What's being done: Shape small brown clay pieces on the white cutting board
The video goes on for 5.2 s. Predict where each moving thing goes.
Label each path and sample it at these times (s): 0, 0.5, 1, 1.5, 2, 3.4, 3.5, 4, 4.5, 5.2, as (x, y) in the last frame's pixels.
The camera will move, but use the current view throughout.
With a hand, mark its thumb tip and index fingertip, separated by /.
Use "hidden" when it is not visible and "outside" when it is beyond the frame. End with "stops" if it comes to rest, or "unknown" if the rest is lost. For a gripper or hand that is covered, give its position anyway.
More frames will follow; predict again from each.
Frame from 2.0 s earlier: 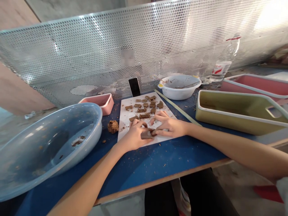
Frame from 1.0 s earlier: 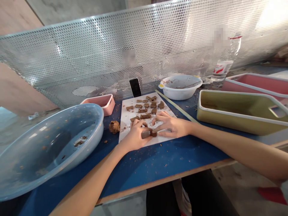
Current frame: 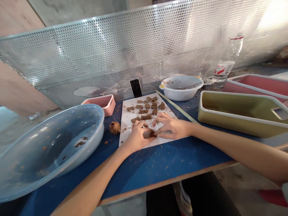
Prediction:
left hand: (156, 137)/(155, 134) (156, 138)/(155, 135) (156, 137)/(154, 135) (156, 137)/(154, 135) (155, 138)/(153, 133) (140, 127)/(147, 126) (141, 128)/(147, 127) (153, 135)/(150, 133) stops
right hand: (159, 136)/(156, 137) (160, 136)/(156, 137) (159, 136)/(154, 137) (159, 137)/(155, 137) (158, 136)/(155, 137) (153, 136)/(153, 132) (153, 137)/(152, 131) (158, 135)/(153, 136) (158, 135)/(153, 135) (159, 132)/(156, 134)

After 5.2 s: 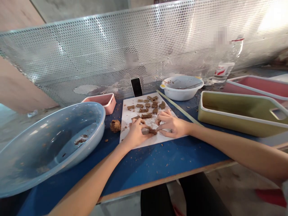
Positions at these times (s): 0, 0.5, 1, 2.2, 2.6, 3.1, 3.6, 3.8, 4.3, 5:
left hand: (154, 134)/(151, 132) (153, 135)/(151, 132) (139, 122)/(144, 121) (144, 125)/(145, 124) (155, 129)/(154, 133) (151, 125)/(150, 135) (150, 125)/(150, 131) (145, 124)/(147, 127) (145, 126)/(148, 127) (136, 125)/(131, 126)
right hand: (159, 131)/(157, 133) (159, 133)/(157, 133) (157, 133)/(151, 131) (155, 130)/(157, 126) (154, 128)/(153, 125) (154, 133)/(152, 125) (155, 133)/(154, 129) (156, 136)/(156, 131) (156, 133)/(156, 128) (156, 129)/(156, 126)

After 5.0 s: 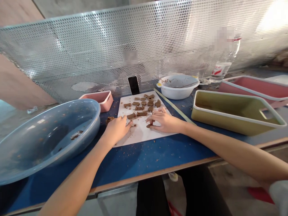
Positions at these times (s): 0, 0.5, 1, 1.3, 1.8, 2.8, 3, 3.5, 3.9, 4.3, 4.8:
small dark brown cylindrical piece: hidden (133, 125) (137, 123) (138, 126) (140, 126) (141, 127) (138, 126) (142, 127) (141, 127) (142, 127) (143, 125)
left hand: (130, 122)/(126, 123) (135, 123)/(135, 118) (140, 126)/(141, 124) (140, 128)/(142, 127) (149, 130)/(146, 126) (149, 130)/(147, 126) (148, 128)/(146, 123) (149, 130)/(148, 127) (150, 130)/(147, 128) (151, 134)/(149, 125) (152, 133)/(149, 126)
right hand: (150, 126)/(149, 123) (151, 126)/(149, 122) (150, 129)/(148, 124) (152, 128)/(152, 125) (151, 128)/(152, 126) (152, 129)/(153, 126) (153, 127)/(152, 125) (160, 125)/(153, 130) (160, 125)/(155, 130) (156, 128)/(152, 128) (155, 128)/(152, 129)

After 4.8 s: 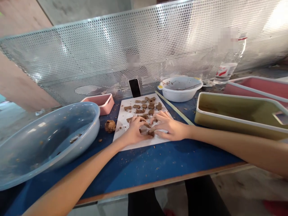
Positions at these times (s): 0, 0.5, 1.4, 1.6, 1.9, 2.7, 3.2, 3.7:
small dark brown cylindrical piece: (144, 129) (143, 130) (143, 131) (143, 131) (138, 129) (142, 133) (135, 129) hidden
left hand: (152, 138)/(150, 130) (152, 137)/(149, 132) (152, 137)/(149, 132) (152, 137)/(150, 132) (148, 132)/(149, 126) (150, 136)/(149, 133) (142, 131)/(141, 129) (149, 132)/(146, 130)
right hand: (156, 132)/(152, 134) (155, 133)/(154, 136) (155, 135)/(152, 136) (157, 132)/(154, 133) (157, 126)/(152, 125) (151, 135)/(152, 132) (153, 131)/(152, 124) (152, 136)/(147, 131)

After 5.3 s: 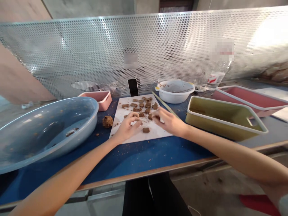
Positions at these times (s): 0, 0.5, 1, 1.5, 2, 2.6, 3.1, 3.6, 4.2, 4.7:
left hand: (143, 121)/(141, 125) (138, 117)/(135, 123) (138, 117)/(136, 123) (138, 117)/(135, 123) (137, 118)/(135, 124) (138, 119)/(136, 123) (138, 119)/(136, 124) (136, 121)/(136, 124) stops

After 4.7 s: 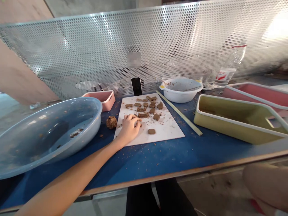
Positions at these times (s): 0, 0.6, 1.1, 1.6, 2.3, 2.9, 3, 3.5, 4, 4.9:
small dark brown cylindrical piece: (137, 124) (136, 124) (142, 123) (148, 124) (144, 125) (143, 125) (143, 126) (144, 126) (143, 123) (142, 123)
left hand: (138, 122)/(141, 122) (139, 121)/(142, 121) (145, 120)/(145, 128) (152, 126)/(149, 128) (150, 125)/(150, 126) (151, 127)/(149, 127) (150, 128)/(149, 127) (149, 128)/(148, 129) (147, 125)/(147, 126) (149, 124)/(147, 125)
right hand: (280, 171)/(245, 167) (162, 135)/(157, 135) (150, 125)/(153, 129) (150, 125)/(151, 125) (150, 126)/(147, 122) (149, 130)/(147, 123) (150, 129)/(147, 124) (149, 130)/(147, 125) (151, 126)/(145, 123) (150, 126)/(148, 124)

